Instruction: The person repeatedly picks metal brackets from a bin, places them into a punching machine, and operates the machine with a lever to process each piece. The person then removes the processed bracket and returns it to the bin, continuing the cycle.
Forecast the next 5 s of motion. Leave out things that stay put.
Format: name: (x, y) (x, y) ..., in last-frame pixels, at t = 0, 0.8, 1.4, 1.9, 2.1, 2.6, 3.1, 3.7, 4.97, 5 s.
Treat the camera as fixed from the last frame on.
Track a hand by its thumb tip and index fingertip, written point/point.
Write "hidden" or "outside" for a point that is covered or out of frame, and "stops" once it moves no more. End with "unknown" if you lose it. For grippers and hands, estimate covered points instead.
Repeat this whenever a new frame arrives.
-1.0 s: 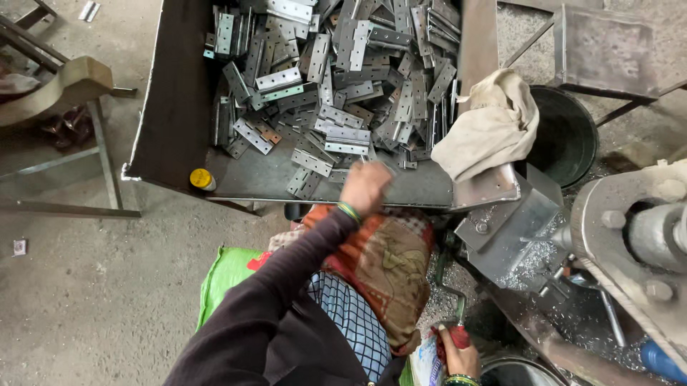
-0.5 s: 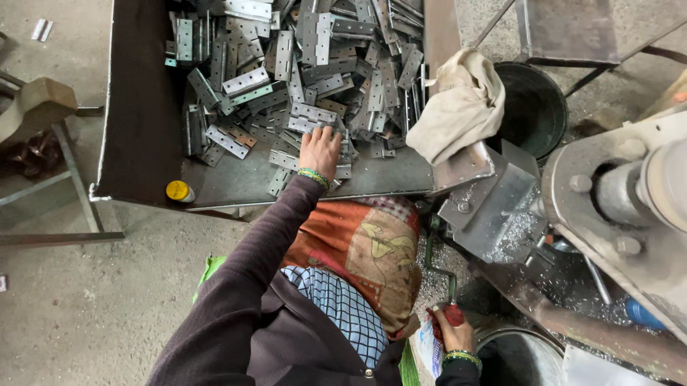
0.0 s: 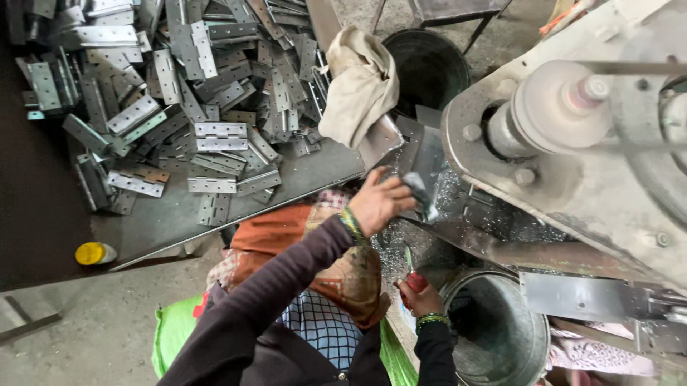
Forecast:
metal hinge bracket: (419, 194) (417, 174) (410, 179) (411, 180) (409, 178) (411, 174) (417, 161) (422, 151) (407, 214) (408, 214)
machine lever with red handle: (415, 282) (413, 268) (407, 267) (411, 270) (405, 269) (408, 271) (406, 271) (411, 268) (419, 272) (420, 273)
left hand: (392, 207)/(410, 201) (416, 195)/(415, 174) (405, 202)/(407, 181) (403, 205)/(409, 182) (399, 205)/(407, 186) (408, 188)/(411, 171) (411, 183)/(417, 163) (414, 167)/(422, 146) (400, 225)/(410, 212) (400, 225)/(411, 215)
right hand: (399, 284)/(412, 284) (405, 264)/(418, 265) (396, 264)/(412, 263) (403, 265)/(413, 269) (401, 266)/(412, 266) (397, 268)/(409, 267) (400, 270)/(413, 272) (399, 267)/(409, 268) (404, 273)/(412, 277) (404, 273)/(412, 278)

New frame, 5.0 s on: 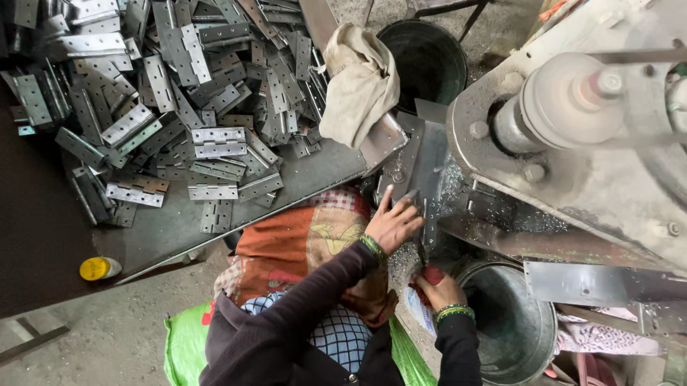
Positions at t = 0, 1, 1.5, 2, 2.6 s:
metal hinge bracket: (418, 217) (424, 178) (422, 179) (422, 172) (426, 160)
left hand: (410, 229)/(420, 217) (423, 203)/(425, 178) (422, 206)/(422, 182) (419, 194)/(420, 173) (422, 181)/(423, 163)

